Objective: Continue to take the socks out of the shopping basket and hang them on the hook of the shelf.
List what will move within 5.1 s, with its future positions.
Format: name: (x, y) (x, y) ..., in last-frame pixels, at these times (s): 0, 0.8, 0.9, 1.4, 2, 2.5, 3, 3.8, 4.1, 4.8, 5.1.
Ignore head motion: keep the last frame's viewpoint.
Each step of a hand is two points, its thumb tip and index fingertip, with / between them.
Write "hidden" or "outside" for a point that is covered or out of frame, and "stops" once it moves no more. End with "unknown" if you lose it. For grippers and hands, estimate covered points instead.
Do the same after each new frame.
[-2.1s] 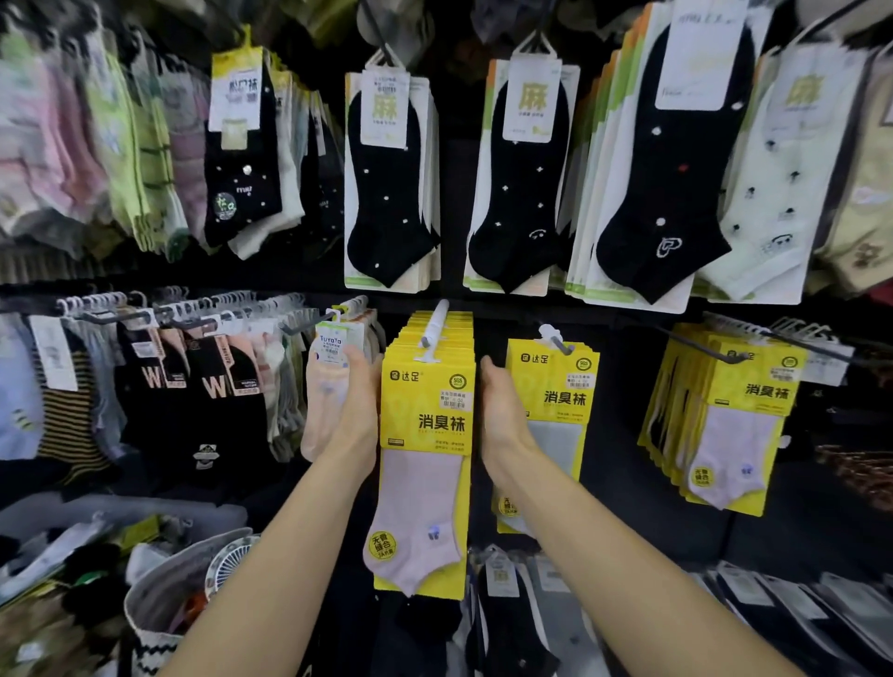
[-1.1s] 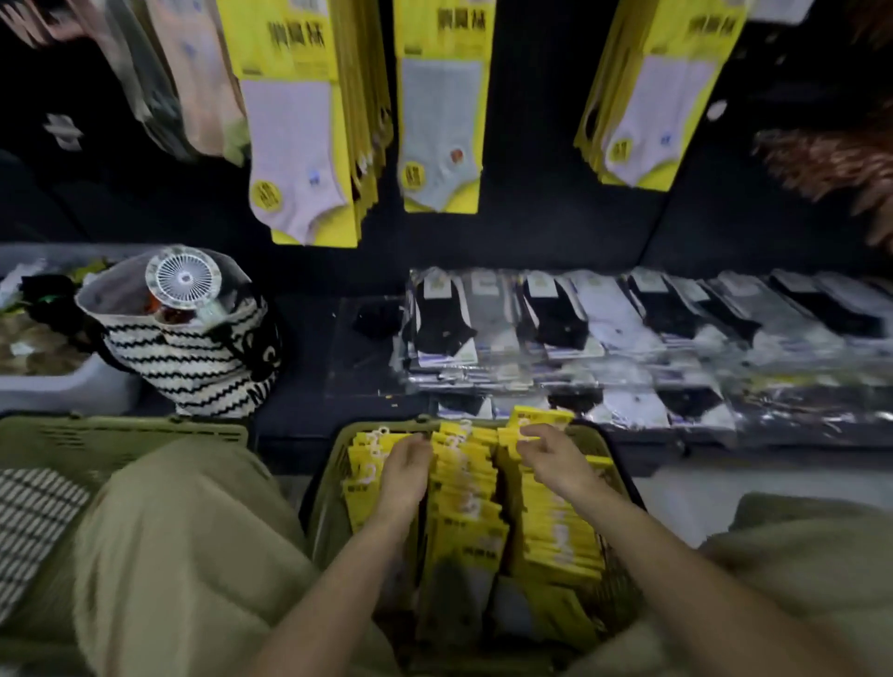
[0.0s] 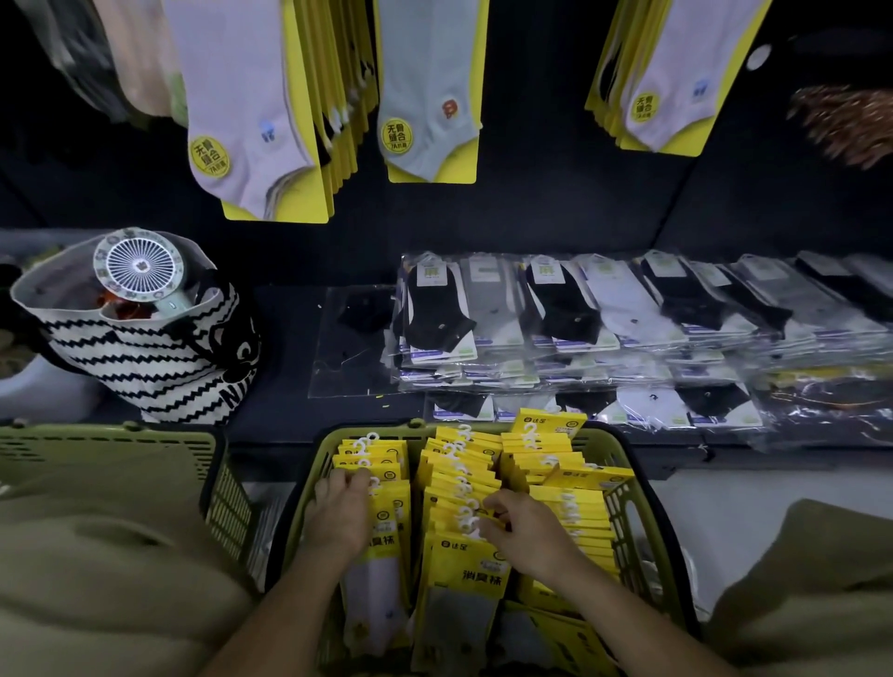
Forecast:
lavender socks on yellow card: (375, 565) (390, 510) (406, 468) (449, 332) (445, 163) (467, 32) (446, 9) hidden hidden outside hidden
white socks on yellow card: hidden hidden hidden hidden hidden (342, 114) (364, 125) (410, 76) (409, 52) (472, 25) (446, 19)
grey socks on yellow card: hidden hidden hidden hidden hidden hidden hidden hidden hidden outside (288, 37)
left hand: (362, 516)/(370, 468) (418, 463)/(413, 423) (433, 436)/(431, 391) (462, 256)/(443, 215) (397, 30)/(399, 23) outside (301, 14)/(301, 3) outside outside outside outside
right hand: (473, 515)/(478, 497) (435, 493)/(457, 431) (417, 467)/(449, 404) (466, 249)/(485, 215) (477, 54)/(489, 46) outside outside outside outside outside outside

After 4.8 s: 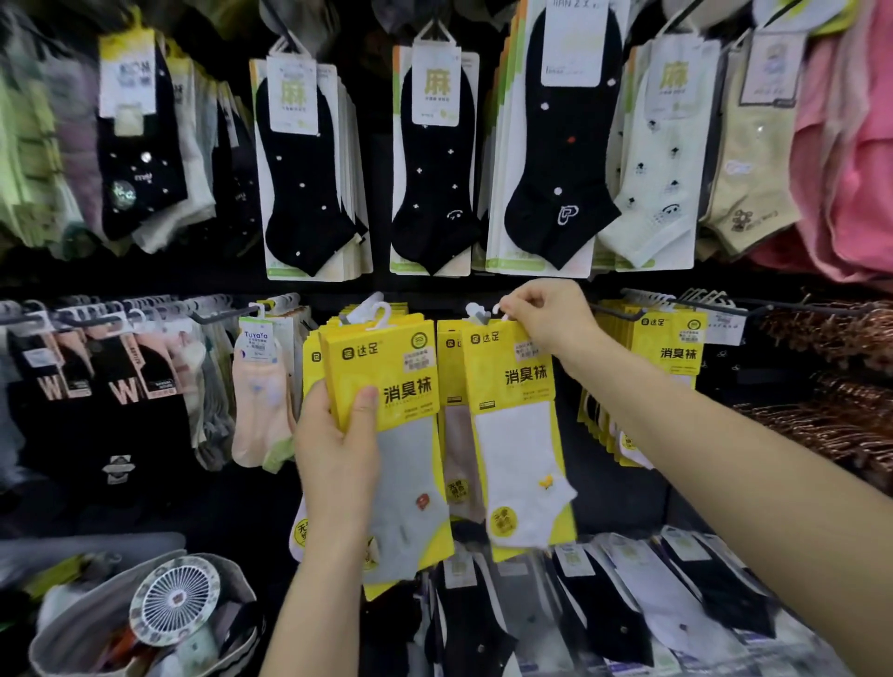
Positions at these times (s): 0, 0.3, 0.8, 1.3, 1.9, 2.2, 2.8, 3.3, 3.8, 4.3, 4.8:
white socks on yellow card: (516, 436) (495, 426) (504, 453) hidden hidden hidden hidden hidden hidden hidden hidden
grey socks on yellow card: (399, 454) (405, 474) (445, 489) (500, 468) (502, 438) (474, 344) hidden hidden hidden hidden hidden
black socks on yellow card: hidden hidden hidden (410, 464) (439, 480) (469, 490) (488, 430) (475, 489) stops
left hand: (364, 384)/(365, 371) (376, 395)/(375, 383) (422, 405)/(421, 399) (361, 395)/(380, 408) (404, 399)/(420, 409) (444, 410)/(459, 418) (450, 427)/(440, 411) (456, 452)/(431, 426) outside outside outside
right hand: (500, 294)/(497, 310) (479, 300)/(479, 314) (464, 385)/(482, 386) (526, 372)/(518, 374) (513, 353)/(524, 351) (476, 357)/(475, 370) (494, 296)/(494, 314) (526, 352)/(524, 345) outside outside outside

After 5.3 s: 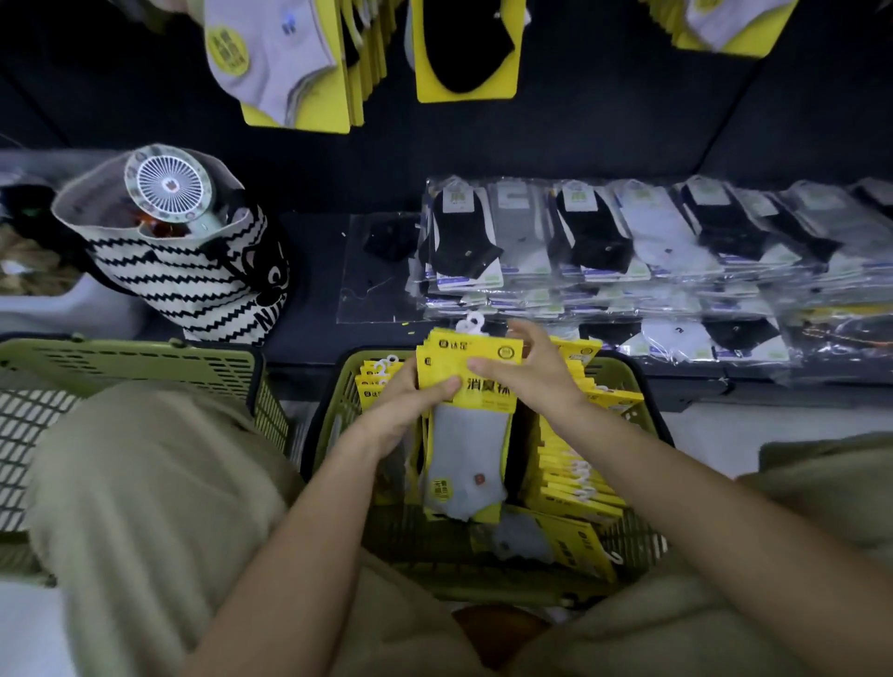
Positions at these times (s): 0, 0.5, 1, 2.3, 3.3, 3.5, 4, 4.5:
grey socks on yellow card: (467, 426) (504, 275) (561, 27) outside hidden hidden hidden hidden
black socks on yellow card: hidden hidden (445, 154) outside outside outside outside outside
left hand: (460, 383)/(450, 360) (491, 220)/(463, 204) (471, 4)/(444, 13) outside outside outside outside outside
right hand: (467, 358)/(503, 321) (496, 214)/(531, 207) outside outside outside outside outside outside

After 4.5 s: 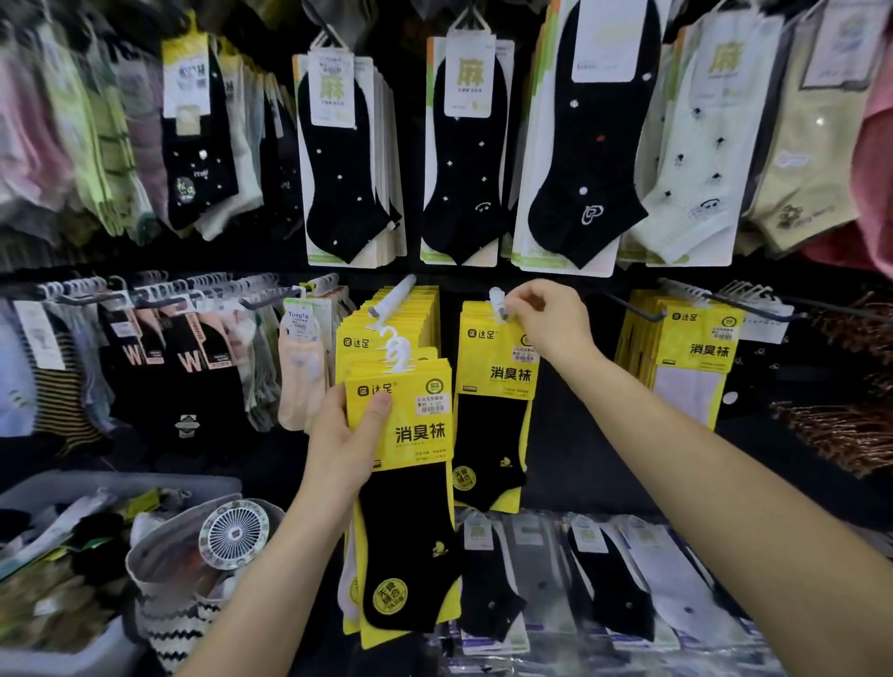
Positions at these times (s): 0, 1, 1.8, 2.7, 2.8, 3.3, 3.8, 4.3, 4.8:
black socks on yellow card: (493, 416) (512, 343) hidden hidden hidden hidden hidden hidden hidden
black socks on yellow card: (405, 503) (488, 485) (497, 427) hidden hidden hidden hidden hidden hidden
lavender socks on yellow card: hidden (422, 505) (410, 490) (509, 469) (517, 459) (497, 420) (530, 346) hidden hidden
white socks on yellow card: hidden hidden hidden (434, 476) (430, 473) (420, 485) (473, 487) (523, 458) (502, 421)
black socks on yellow card: hidden hidden hidden hidden hidden hidden hidden (438, 465) (420, 480)
left hand: (386, 389)/(387, 369) (428, 386)/(423, 369) (386, 381)/(388, 365) (410, 373)/(418, 366) (393, 371)/(403, 364) (382, 379)/(392, 364) (449, 381)/(449, 370) (399, 372)/(412, 367) (385, 385)/(396, 376)
right hand: (512, 289)/(513, 300) (501, 387)/(501, 386) (517, 344)/(521, 349) (535, 364)/(537, 362) (543, 351)/(545, 348) (515, 339)/(522, 341) (485, 380)/(504, 386) (547, 353)/(545, 355) (518, 336)/(518, 346)

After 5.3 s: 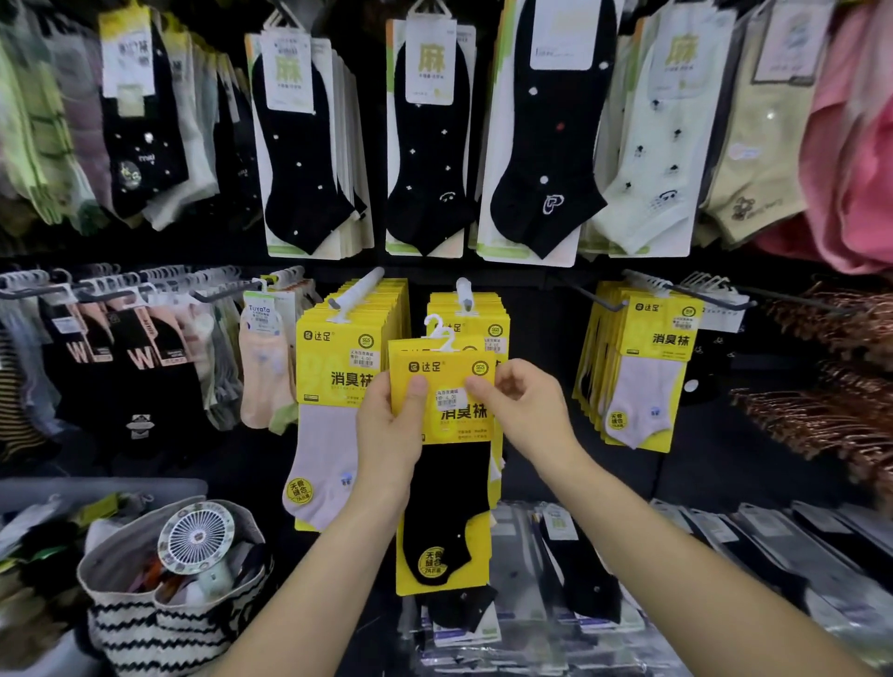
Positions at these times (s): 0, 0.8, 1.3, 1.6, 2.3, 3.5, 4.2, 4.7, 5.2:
black socks on yellow card: (445, 472) (465, 415) (469, 336) hidden hidden hidden hidden hidden hidden
cream socks on yellow card: hidden (383, 465) (456, 470) (469, 423) (464, 424) (461, 439) stops
lavender socks on yellow card: hidden hidden hidden hidden hidden outside outside outside (504, 646)
left hand: (417, 373)/(426, 366) (347, 383)/(365, 385) (439, 388)/(449, 387) (435, 396)/(431, 376) (452, 371)/(435, 341) outside outside outside/(455, 635) (494, 562)/(490, 539)
right hand: (465, 377)/(482, 392) (490, 338)/(492, 351) (490, 382)/(487, 386) (506, 342)/(502, 351) (474, 374)/(483, 349) outside outside (488, 654)/(511, 614) (496, 540)/(538, 520)

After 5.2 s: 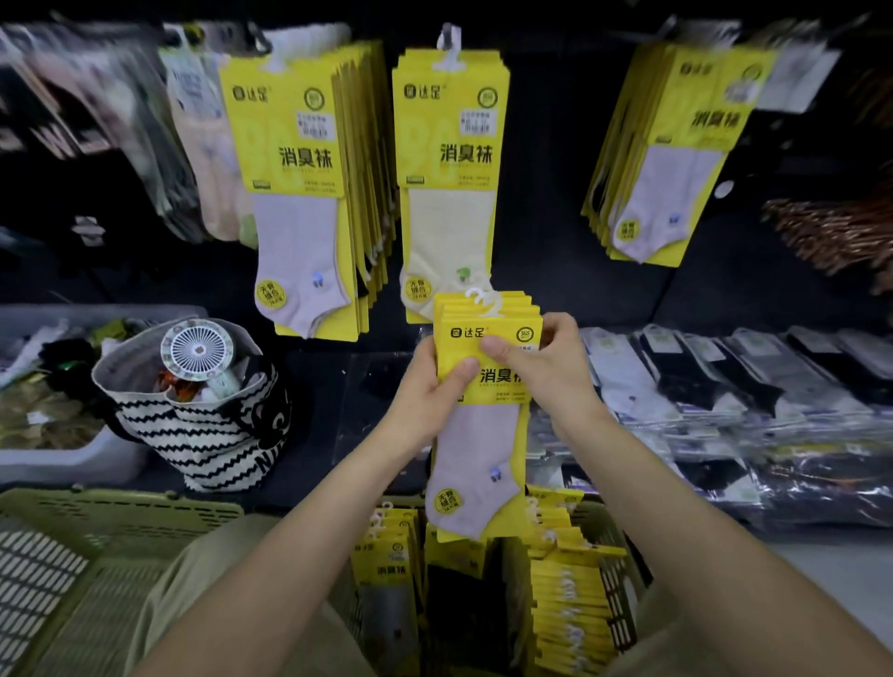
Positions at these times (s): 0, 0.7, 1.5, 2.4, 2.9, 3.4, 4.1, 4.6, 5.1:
lavender socks on yellow card: (480, 426) (463, 293) (446, 209) (471, 77) hidden hidden hidden hidden hidden
black socks on yellow card: hidden (384, 296) (324, 272) (430, 265) (463, 216) (471, 187) (464, 76) (464, 76) hidden
grey socks on yellow card: hidden hidden hidden hidden (339, 255) (377, 256) (464, 253) (465, 202) (467, 199)
cream socks on yellow card: hidden hidden hidden hidden hidden hidden (387, 244) (341, 251) (387, 247)
left hand: (474, 359)/(471, 337) (361, 186)/(364, 175) (286, 173)/(280, 142) (367, 143)/(376, 129) (268, 141)/(292, 134) (321, 141)/(343, 144) (342, 150)/(356, 145) (272, 160)/(297, 168) (336, 150)/(348, 158)
right hand: (479, 338)/(525, 322) (500, 169)/(508, 171) (467, 83)/(476, 100) (449, 138)/(472, 128) (486, 90)/(486, 83) (487, 102)/(513, 97) (496, 129)/(503, 128) (475, 84)/(482, 81) (478, 95)/(503, 106)

